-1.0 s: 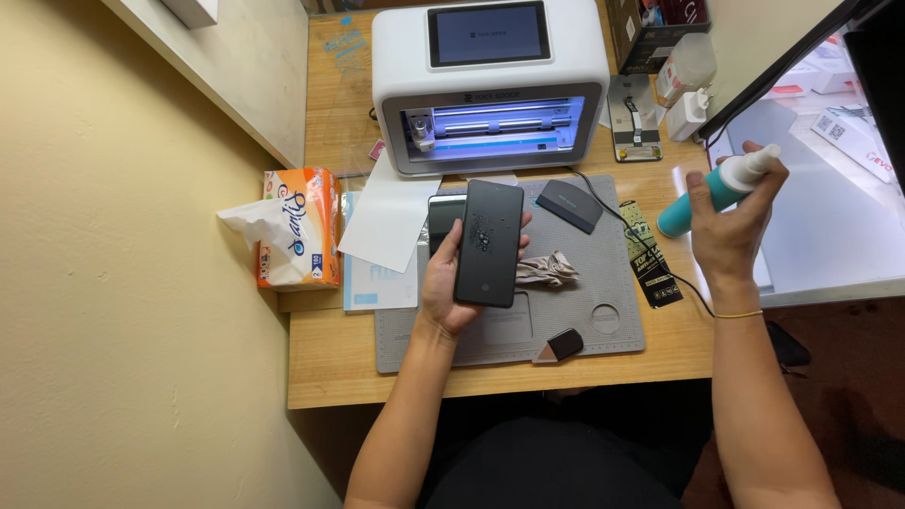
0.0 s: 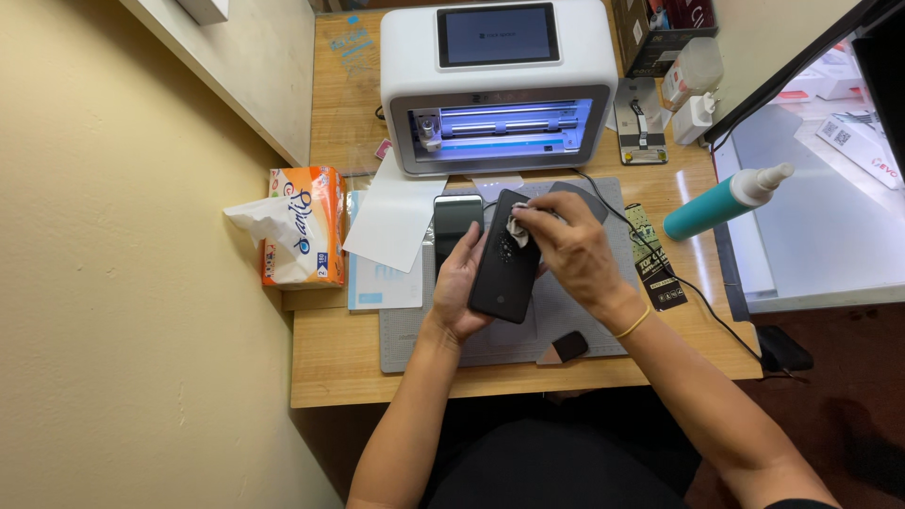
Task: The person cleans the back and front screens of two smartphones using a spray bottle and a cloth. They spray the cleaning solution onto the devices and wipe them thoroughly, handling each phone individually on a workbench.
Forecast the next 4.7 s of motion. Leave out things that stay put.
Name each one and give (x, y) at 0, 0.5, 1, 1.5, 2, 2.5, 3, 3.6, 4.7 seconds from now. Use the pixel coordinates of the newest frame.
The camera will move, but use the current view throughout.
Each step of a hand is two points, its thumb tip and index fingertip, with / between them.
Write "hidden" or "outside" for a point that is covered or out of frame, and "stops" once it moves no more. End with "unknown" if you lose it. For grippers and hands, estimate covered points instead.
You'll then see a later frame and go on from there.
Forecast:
black smartphone: (508, 259) (511, 273) (513, 258) (503, 273) (500, 269) (490, 261) (497, 278) (507, 289) (497, 262)
small beige cleaning cloth: (519, 226) (498, 270) (469, 315) (502, 248) (517, 246) (496, 310) (550, 205) (510, 229) (498, 289)
left hand: (477, 227)/(520, 218) (447, 235)/(512, 224) (434, 234)/(507, 220) (456, 239)/(498, 226) (485, 257)/(494, 229) (482, 241)/(495, 212) (502, 285)/(497, 232) (510, 312)/(502, 246) (471, 255)/(480, 227)
right hand: (527, 228)/(517, 222) (507, 264)/(489, 261) (481, 331)/(466, 329) (510, 257)/(493, 254) (532, 256)/(506, 255) (512, 327)/(490, 332) (564, 213)/(547, 206) (522, 265)/(498, 250) (513, 299)/(487, 295)

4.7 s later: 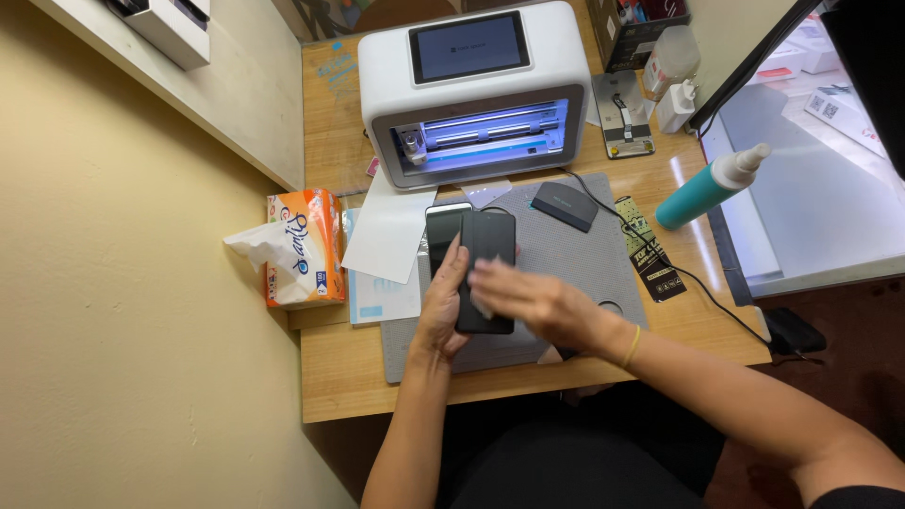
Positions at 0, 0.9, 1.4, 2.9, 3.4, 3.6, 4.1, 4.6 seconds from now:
black smartphone: (486, 270) (477, 260) (492, 255) (513, 283) (507, 265) (481, 253) (474, 249) (485, 253)
small beige cleaning cloth: (482, 297) (499, 308) (515, 255) (531, 264) (529, 223) (522, 262) (529, 299) (491, 235)
left hand: (460, 265)/(467, 238) (468, 253)/(456, 222) (485, 254)/(472, 221) (542, 283)/(541, 262) (526, 269)/(530, 278) (489, 248)/(505, 243) (430, 236)/(466, 211) (496, 253)/(480, 227)
right hand: (503, 305)/(476, 303) (520, 318)/(492, 313) (533, 278)/(522, 249) (546, 255)/(515, 255) (531, 230)/(526, 206) (528, 274)/(520, 255) (538, 309)/(527, 283) (504, 249)/(498, 225)

